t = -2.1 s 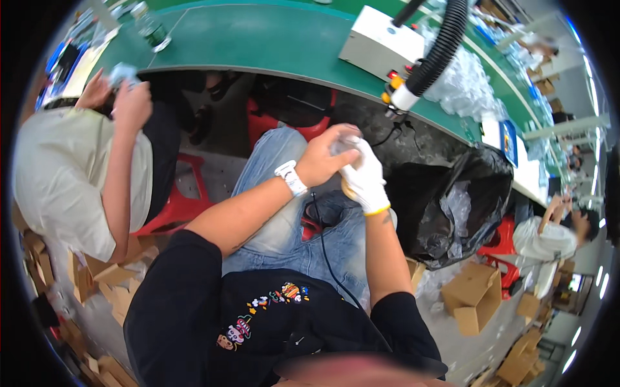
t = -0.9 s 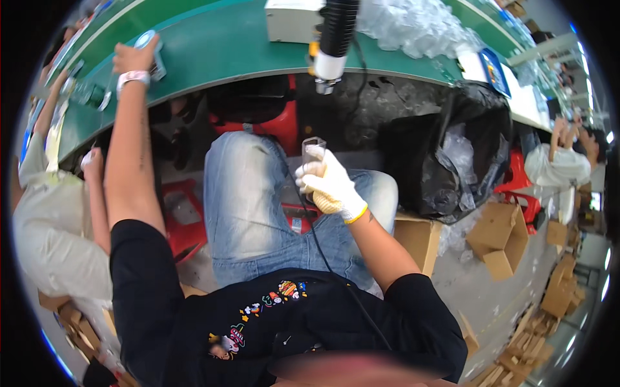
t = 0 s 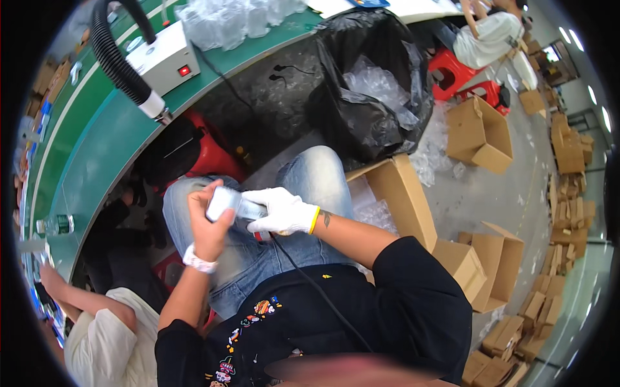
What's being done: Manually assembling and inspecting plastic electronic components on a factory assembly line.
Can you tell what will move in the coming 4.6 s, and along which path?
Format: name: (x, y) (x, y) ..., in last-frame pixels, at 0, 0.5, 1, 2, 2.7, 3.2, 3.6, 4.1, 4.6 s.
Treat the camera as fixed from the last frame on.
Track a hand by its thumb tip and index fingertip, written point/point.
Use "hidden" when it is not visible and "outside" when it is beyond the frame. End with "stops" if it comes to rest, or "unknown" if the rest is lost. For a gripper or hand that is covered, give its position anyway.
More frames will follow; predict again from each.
light blue handheld fan: (233, 205) (263, 254) (245, 190) (190, 205) (244, 238) (91, 150) (88, 129) (87, 94) (87, 94)
clear plastic cover: (255, 208) (261, 199) (268, 190) (231, 208) (126, 153) (93, 132) hidden hidden hidden
clear plastic cover: hidden hidden hidden hidden hidden hidden hidden (277, 1) (205, 162)
left hand: (235, 212)/(204, 183) (270, 265)/(269, 243) (257, 215)/(238, 175) (169, 206)/(181, 173) (265, 250)/(252, 226) (89, 164)/(82, 163) (108, 75)/(89, 87) (127, 147)/(126, 137) (206, 159)/(196, 144)
right hand: (250, 227)/(240, 203) (280, 254)/(265, 241) (275, 189)/(262, 166) (264, 192)/(239, 164) (275, 236)/(261, 222) (305, 36)/(306, 25) outside outside (212, 175)/(206, 153)

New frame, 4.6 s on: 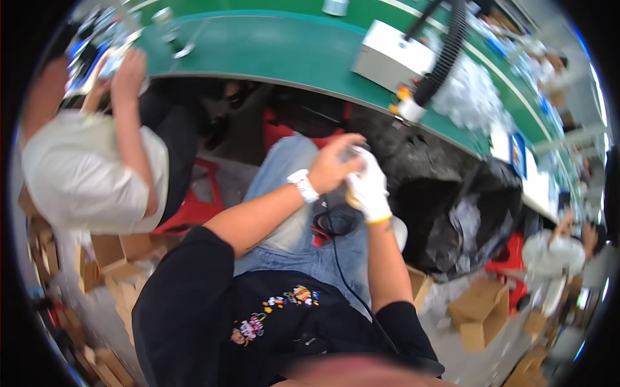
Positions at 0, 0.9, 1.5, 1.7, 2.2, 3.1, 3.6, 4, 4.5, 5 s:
light blue handheld fan: hidden (243, 28) (243, 28) (243, 28) (243, 28) (243, 28) (243, 28) (243, 28) (245, 21) (321, 178)
clear plastic cover: (349, 157) (362, 193) (409, 201) (412, 207) (411, 193) (403, 197) (408, 197) (409, 197) (389, 212) (357, 161)
left hand: (359, 160)/(358, 139) (371, 199)/(363, 182) (344, 191)/(341, 183) (350, 194)/(349, 185) (349, 200)/(347, 190) (339, 203)/(338, 193) (343, 203)/(340, 194) (337, 202)/(336, 194) (248, 31)/(229, 33) (324, 193)/(329, 186)
right hand: (342, 169)/(353, 150) (345, 207)/(361, 187) (401, 209)/(409, 201) (406, 214)/(414, 205) (402, 201)/(407, 202) (398, 205)/(407, 202) (401, 203)/(408, 205) (400, 203)/(407, 205) (375, 216)/(387, 207) (343, 175)/(353, 155)

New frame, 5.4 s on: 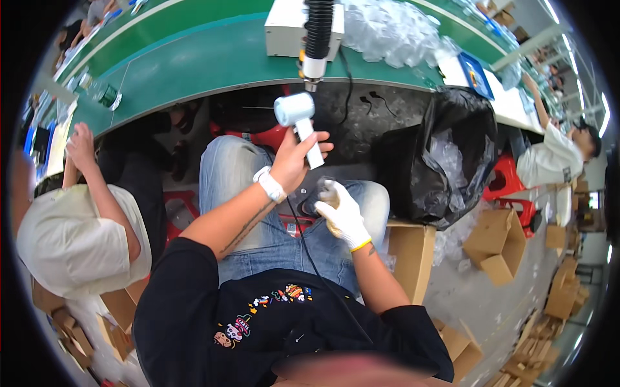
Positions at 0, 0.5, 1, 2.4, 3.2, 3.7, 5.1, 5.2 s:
light blue handheld fan: (300, 124) (266, 167) (251, 167) (309, 226) (303, 213) (297, 214) (302, 216) (301, 216)
clear plastic cover: (326, 190) (284, 180) (280, 176) hidden hidden hidden hidden hidden
left hand: (314, 131)/(317, 124) (251, 178)/(228, 137) (236, 170)/(233, 121) (303, 233)/(312, 218) (295, 223)/(304, 203) (291, 220)/(296, 201) (296, 221)/(300, 203) (296, 220)/(301, 201)
right hand: (320, 202)/(326, 184) (269, 191)/(276, 158) (315, 162)/(304, 145) (299, 227)/(299, 219) (291, 222)/(291, 218) (285, 221)/(284, 216) (290, 224)/(289, 219) (290, 223)/(290, 218)

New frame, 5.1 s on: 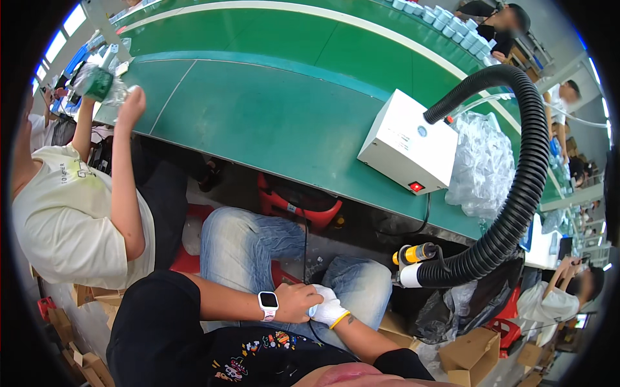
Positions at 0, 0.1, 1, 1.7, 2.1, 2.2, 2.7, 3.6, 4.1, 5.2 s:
light blue handheld fan: (314, 309) (314, 307) (305, 297) (299, 284) (296, 289) (297, 291) (301, 288) (299, 292) (329, 301) (322, 37)
left hand: (307, 314)/(318, 303) (308, 313)/(320, 301) (308, 306)/(325, 287) (383, 212)/(396, 203) (341, 227)/(352, 217) (323, 244)/(332, 236) (323, 232)/(336, 219) (283, 141)/(286, 138) (307, 283)/(315, 260) (329, 44)/(299, 28)
right hand: (299, 305)/(300, 300) (299, 304)/(300, 298) (303, 303)/(300, 290) (295, 298)/(298, 288) (294, 300)/(295, 288) (292, 299)/(293, 287) (293, 298)/(297, 286) (293, 297)/(299, 284) (321, 299)/(329, 284) (506, 239)/(516, 233)

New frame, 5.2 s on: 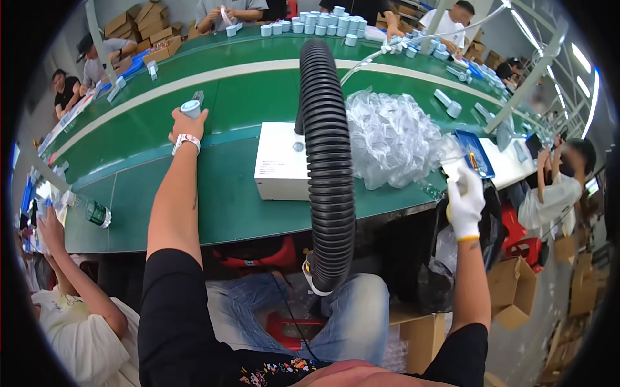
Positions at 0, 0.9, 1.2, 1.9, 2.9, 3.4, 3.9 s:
light blue handheld fan: (193, 106) (232, 135) stops
clear plastic cover: (199, 97) (160, 140) stops
clear plastic cover: hidden (470, 161) (390, 284) (307, 282) (296, 293) (319, 294) (281, 302)
left hand: (206, 106)/(178, 104) (224, 208)/(205, 184) (221, 204)/(205, 184) (316, 293)/(314, 269) (298, 283)/(286, 260) (330, 304)/(324, 287) (267, 282)/(281, 284)
right hand: (453, 181)/(461, 169) (478, 157)/(478, 156) (384, 287)/(398, 268) (290, 293)/(290, 269) (318, 290)/(303, 281) (307, 311)/(302, 297) (419, 281)/(407, 282)

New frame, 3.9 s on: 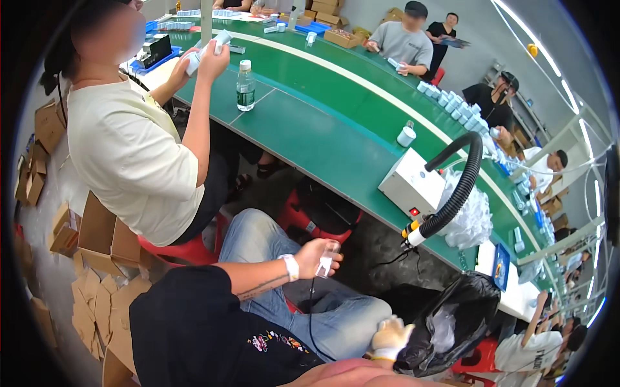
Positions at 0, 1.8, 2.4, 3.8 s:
clear plastic cover: (326, 260) (360, 262) (318, 295) (404, 303)
left hand: (330, 240)/(338, 247) (358, 278)/(360, 258) (328, 287)/(322, 273) (328, 159)/(326, 144)
right hand: (409, 325)/(402, 319) (333, 290)/(335, 285) (335, 294)/(341, 279) (393, 305)/(400, 304)

